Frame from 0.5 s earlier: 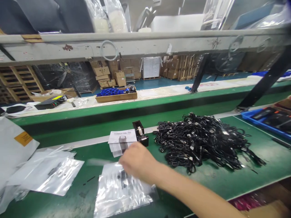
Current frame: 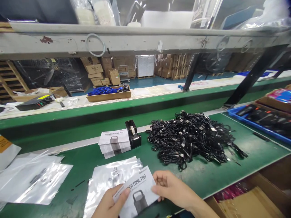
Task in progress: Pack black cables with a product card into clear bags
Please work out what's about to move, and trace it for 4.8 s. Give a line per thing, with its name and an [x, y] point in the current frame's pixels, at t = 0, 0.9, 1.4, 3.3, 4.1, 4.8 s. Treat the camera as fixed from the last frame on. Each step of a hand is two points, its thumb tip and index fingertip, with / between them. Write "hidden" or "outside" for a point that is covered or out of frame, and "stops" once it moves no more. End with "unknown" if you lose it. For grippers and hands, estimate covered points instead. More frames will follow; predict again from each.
white product card: [136, 194] [154, 170] [151, 181] [115, 175] [119, 175] [117, 177]
clear plastic bag: [111, 179] [121, 176] [121, 175] [126, 174] [127, 176] [128, 185]
coiled black cable: hidden hidden hidden [154, 131] [145, 183] [123, 181]
left hand: [130, 187]/[133, 184] [131, 174]/[131, 180] [133, 179]/[133, 181] [137, 182]/[138, 185] [134, 179]/[133, 180] [122, 172]/[121, 174]
right hand: [151, 190]/[152, 188] [163, 174]/[164, 175] [159, 184]/[159, 186] [154, 138]/[149, 138] [153, 183]/[148, 183] [125, 169]/[129, 184]

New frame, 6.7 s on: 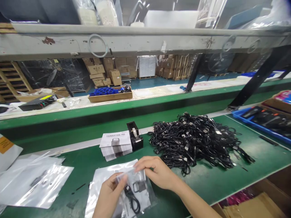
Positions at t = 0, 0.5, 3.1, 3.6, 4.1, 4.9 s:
white product card: [135, 188] [130, 185] hidden hidden hidden hidden
white product card: [115, 140] [115, 140] [115, 139] [123, 188] [164, 178] [156, 176]
right hand: [146, 167]/[133, 171] [135, 134]/[136, 139] [121, 143]/[120, 140] [136, 177]/[135, 169] [175, 175]/[177, 181] [169, 177]/[169, 181]

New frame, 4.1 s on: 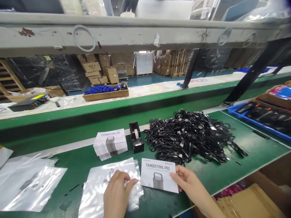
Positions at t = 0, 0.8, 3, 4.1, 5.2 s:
white product card: [159, 176] [152, 174] [111, 181] [107, 186] [132, 193]
clear plastic bag: [111, 183] [111, 186] [114, 184] [108, 189] [128, 193]
coiled black cable: hidden hidden [189, 148] [111, 178] [124, 206]
left hand: [135, 178]/[131, 183] [128, 179]/[130, 186] [135, 185]/[134, 189] [107, 174]/[105, 175] [117, 179]/[120, 175]
right hand: [169, 172]/[172, 178] [163, 174]/[164, 178] [185, 145]/[185, 143] [109, 183]/[113, 183] [136, 173]/[131, 173]

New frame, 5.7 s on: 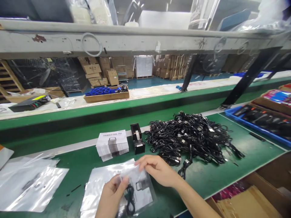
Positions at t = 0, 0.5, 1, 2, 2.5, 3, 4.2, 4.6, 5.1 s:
white product card: [137, 188] [131, 185] [125, 176] hidden hidden hidden hidden hidden hidden
clear plastic bag: [134, 191] [127, 191] [123, 184] hidden hidden hidden hidden hidden hidden
coiled black cable: [130, 199] [125, 198] [122, 193] hidden hidden hidden hidden hidden hidden
white product card: [112, 139] [112, 139] [112, 139] [111, 139] [111, 142] [134, 198] [158, 176] [154, 188] [122, 177]
clear plastic bag: hidden hidden hidden [107, 189] [107, 189] [107, 189] [118, 186] [118, 186] [123, 182]
left hand: [129, 175]/[130, 174] [122, 179]/[122, 175] [117, 175]/[117, 171] unknown
right hand: [146, 165]/[138, 171] [138, 138]/[138, 143] [141, 161]/[143, 167] [117, 149]/[115, 142] [116, 143]/[114, 147] [148, 187]/[150, 189] [169, 179]/[170, 184] [164, 187]/[167, 197] [136, 183]/[135, 185]

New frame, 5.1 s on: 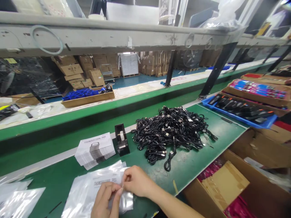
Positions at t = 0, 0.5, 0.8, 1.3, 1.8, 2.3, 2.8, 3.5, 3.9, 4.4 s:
white product card: [107, 183] [101, 189] [97, 192] [96, 193] [81, 195] outside [109, 193] [119, 188] [122, 187] [112, 188]
clear plastic bag: [100, 192] [100, 193] [100, 193] [96, 196] [64, 214] hidden [85, 214] [106, 198] [111, 196] [97, 204]
coiled black cable: [170, 160] [169, 161] [140, 181] [126, 187] [81, 200] outside outside [110, 206] [113, 204] [102, 209]
right hand: [122, 186]/[121, 189] [177, 160]/[170, 162] [145, 183]/[140, 183] [130, 187]/[129, 184] [81, 198]/[87, 193] outside [119, 191]/[114, 167] [131, 166]/[121, 172] [128, 158]/[123, 160] [118, 143]/[118, 148]

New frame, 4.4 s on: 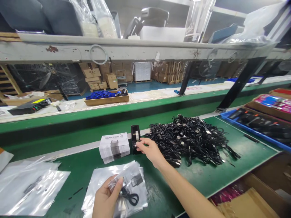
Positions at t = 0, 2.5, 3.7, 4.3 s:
white product card: [114, 140] [145, 192] [153, 176] [150, 189]
right hand: [137, 143]/[136, 147] [155, 183]/[149, 179] [161, 174]/[157, 175] [157, 184]/[156, 196]

